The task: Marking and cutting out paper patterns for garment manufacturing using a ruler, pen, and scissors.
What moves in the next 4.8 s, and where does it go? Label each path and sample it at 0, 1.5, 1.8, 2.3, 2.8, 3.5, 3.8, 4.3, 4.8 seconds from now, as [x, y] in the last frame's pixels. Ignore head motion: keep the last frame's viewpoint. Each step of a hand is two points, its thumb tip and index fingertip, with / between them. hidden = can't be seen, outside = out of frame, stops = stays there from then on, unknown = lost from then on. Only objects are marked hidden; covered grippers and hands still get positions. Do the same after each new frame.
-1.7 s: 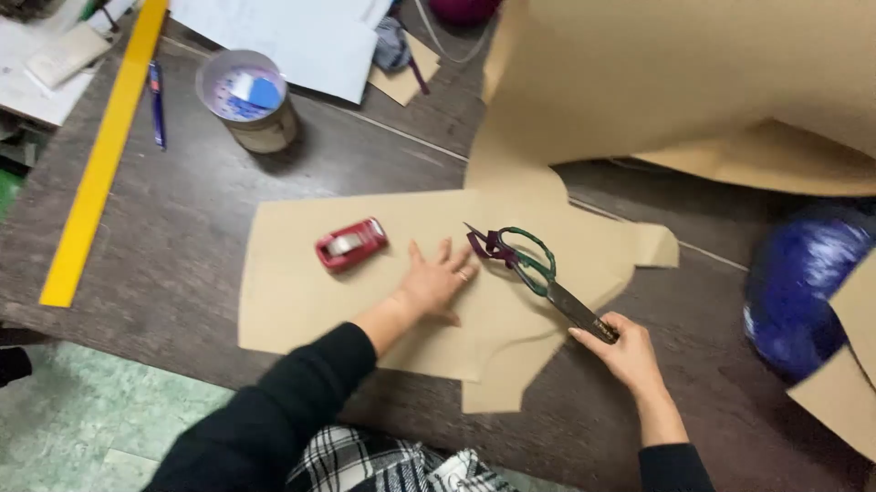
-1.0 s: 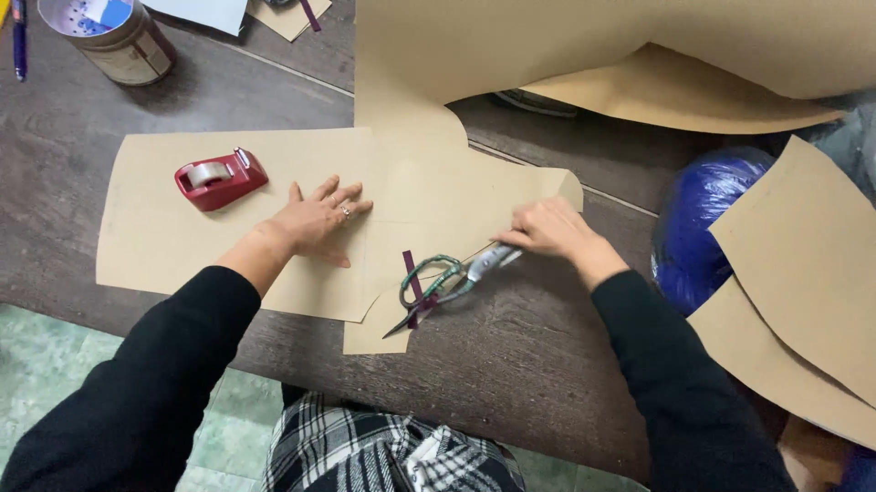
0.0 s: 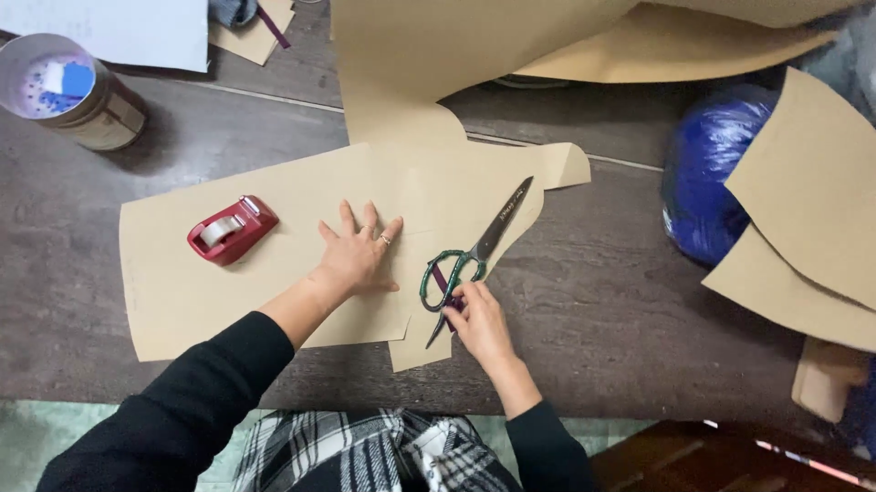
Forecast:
green-handled tailor scissors: [478, 254] [481, 252] [494, 261] [579, 259] [593, 162] [566, 134] [544, 139] [570, 133] [551, 132]
purple fabric strip: [445, 290] [213, 129] stops
left hand: [394, 294]/[400, 220] [397, 295]/[410, 224] [394, 292]/[417, 223] [432, 254]/[422, 222] [444, 242]/[420, 219] stops
right hand: [445, 312]/[453, 296] [446, 286]/[492, 263] [468, 293]/[508, 267] [573, 293]/[583, 267] [590, 175]/[606, 176] [586, 139]/[575, 125] [554, 147]/[556, 149] [588, 136]/[575, 123] [559, 146]/[559, 140]

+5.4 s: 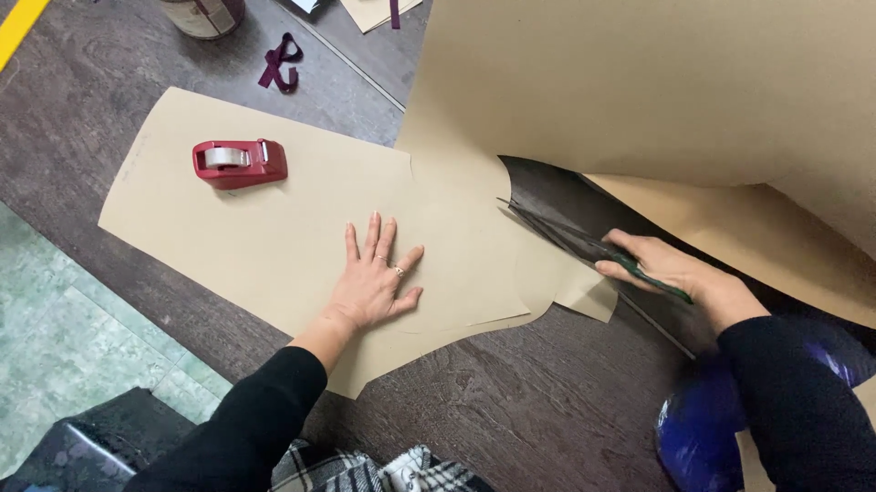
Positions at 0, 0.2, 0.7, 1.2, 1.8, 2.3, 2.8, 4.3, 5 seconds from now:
green-handled tailor scissors: [597, 249] [599, 250] [566, 238] [550, 231] [541, 224] [505, 202] [485, 190] [425, 276] [428, 286]
right hand: [594, 266]/[600, 254] [596, 270]/[607, 260] [568, 255]/[588, 256] [546, 245]/[568, 258] [529, 233]/[543, 233] [493, 204]/[516, 226] [469, 197]/[497, 209] [424, 300]/[448, 278] [685, 315]/[668, 300]

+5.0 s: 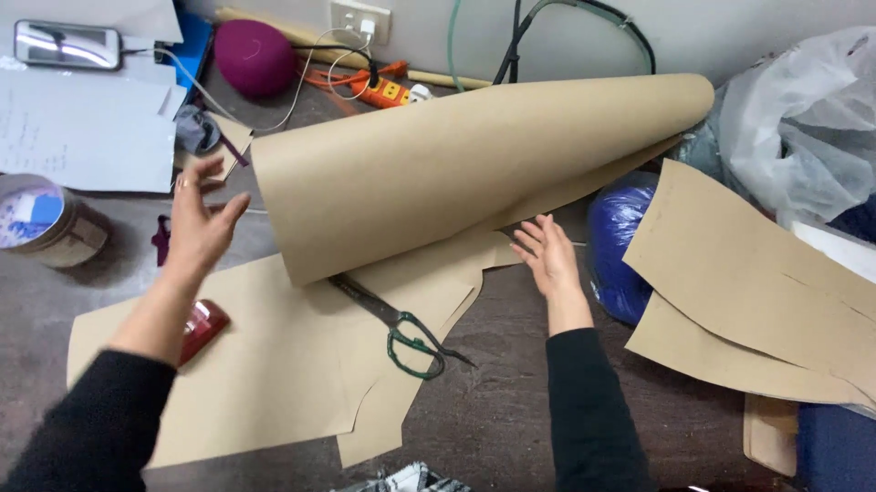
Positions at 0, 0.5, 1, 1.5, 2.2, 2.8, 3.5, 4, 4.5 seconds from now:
large curled kraft paper sheet: [472, 171] [447, 166] [335, 169] [343, 146] [602, 195] [790, 126] [669, 154] stops
left hand: [247, 197]/[219, 161] [280, 134]/[280, 116] [194, 71]/[196, 50] [156, 110]/[150, 107] [400, 86]/[391, 98] [397, 253]/[398, 247] [272, 409]/[279, 393] [283, 397]/[293, 378] [318, 367]/[334, 344]
right hand: [550, 217]/[539, 218] [530, 225]/[527, 231] [506, 192]/[499, 205] [525, 185]/[527, 196] [851, 370]/outside [860, 303]/[837, 291] [507, 295]/[501, 292] [397, 332]/[407, 312] [397, 331]/[406, 312]

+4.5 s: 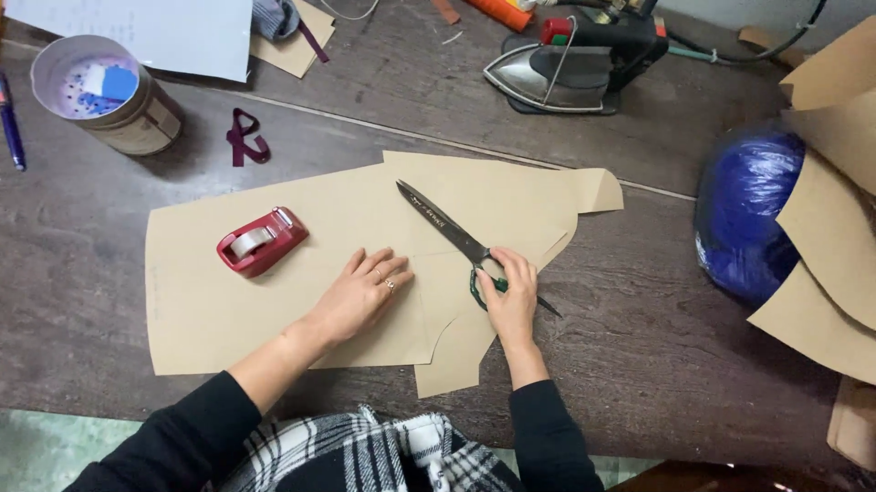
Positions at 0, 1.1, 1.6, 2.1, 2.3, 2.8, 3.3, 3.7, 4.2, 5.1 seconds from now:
dark blue pen: [10, 123] [10, 123] [10, 123] [10, 123] [10, 123] [10, 123] [10, 123] [28, 114] stops
left hand: [388, 298]/[407, 276] [420, 333]/[420, 269] [429, 356]/[425, 265] [428, 354]/[426, 264] [429, 355]/[426, 264] [418, 337]/[425, 262] [67, 166]/[53, 149] [95, 169]/[68, 139] [133, 354]/[135, 344] outside
right hand: [479, 270]/[491, 251] [476, 267]/[489, 251] [475, 267]/[490, 252] [474, 267]/[489, 252] [474, 267]/[488, 252] [473, 267]/[487, 252] [475, 272]/[486, 253] [476, 271]/[488, 251] [472, 241]/[469, 230] outside

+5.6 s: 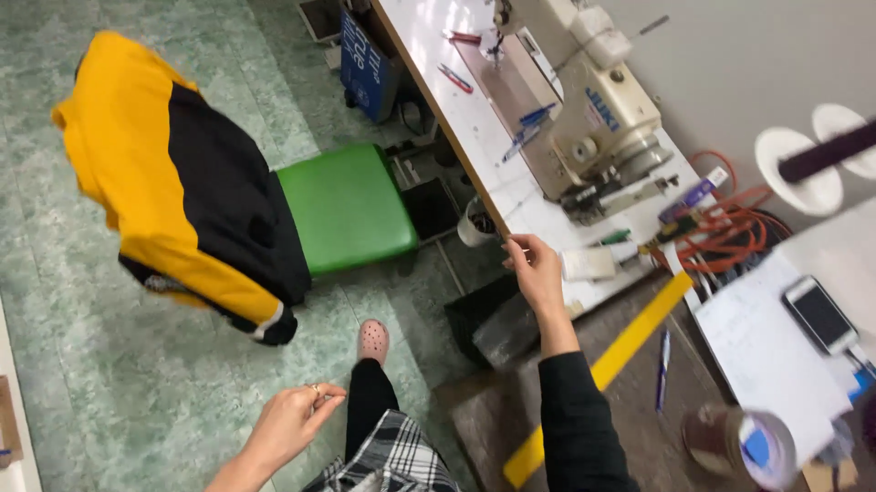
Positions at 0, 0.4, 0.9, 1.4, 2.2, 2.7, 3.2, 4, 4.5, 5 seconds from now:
long yellow ruler: [609, 362] [609, 362] [609, 362] [609, 362] [599, 374] outside outside outside outside outside
blue and clear ballpoint pen: [520, 144] [520, 144] [516, 174] [509, 179] [600, 396] outside outside outside outside outside
left hand: [338, 401]/[341, 402] [360, 265]/[344, 283] [358, 235]/[362, 243] [406, 240]/[406, 247] [382, 390]/[387, 391] outside outside outside outside outside
right hand: [509, 244]/[504, 244] [516, 146]/[523, 142] [513, 143]/[521, 151] [501, 192]/[502, 191] [572, 389]/[571, 397] outside outside outside outside outside

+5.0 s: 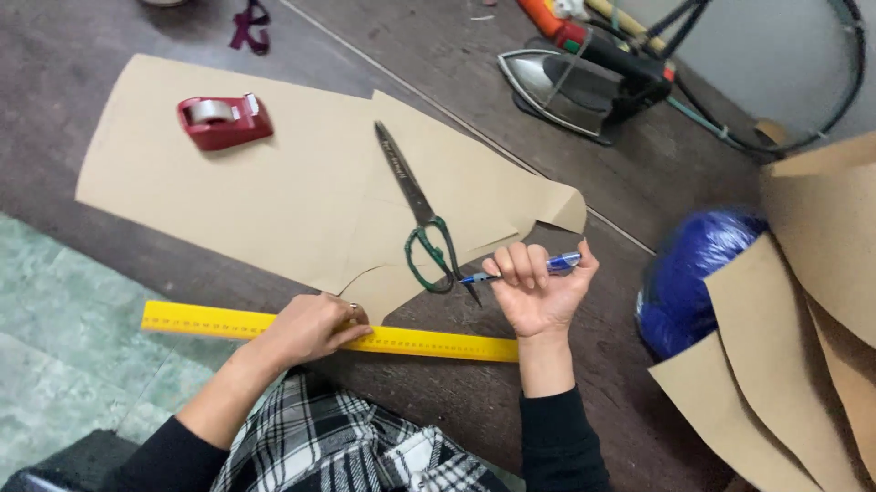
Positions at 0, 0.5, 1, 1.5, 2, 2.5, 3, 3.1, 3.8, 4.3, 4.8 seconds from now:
green-handled tailor scissors: [424, 217] [424, 217] [424, 217] [421, 213] [421, 208] [422, 211] [422, 211] [421, 210] [411, 190] [420, 192] [477, 172]
kraft paper sleeve pattern: [301, 184] [301, 184] [301, 184] [301, 184] [301, 184] [301, 184] [305, 194] [305, 190] [303, 159] stops
irregular kraft paper piece with tabs: [463, 184] [463, 184] [463, 184] [463, 184] [463, 184] [463, 184] [461, 185] [458, 183] [426, 186] [349, 162] [349, 162]
long yellow ruler: [349, 336] [262, 327] [300, 306] [366, 286] [353, 282] [353, 282] [353, 282] [353, 282] [353, 282] [332, 263] [333, 259]
blue and clear ballpoint pen: [523, 269] [466, 258] [419, 272] [446, 208] [443, 204] [443, 207] [443, 208] [442, 205] [431, 185] [441, 187] [455, 199]
left hand: [368, 331]/[360, 328] [332, 314]/[324, 313] [358, 295]/[357, 299] [403, 287]/[396, 282] [292, 289]/[287, 275] [313, 310]/[314, 304] [333, 302]/[319, 291] [333, 300]/[317, 286] [292, 257]/[281, 239] [321, 253]/[312, 217] [321, 254]/[311, 217]
right hand: [591, 242]/[549, 284] [516, 230]/[440, 245] [396, 288]/[393, 259] [414, 230]/[430, 202] [413, 222]/[427, 198] [418, 218]/[427, 200] [418, 220]/[428, 201] [418, 218]/[427, 200] [404, 196]/[415, 176] [419, 200]/[426, 177] [430, 212]/[434, 189]

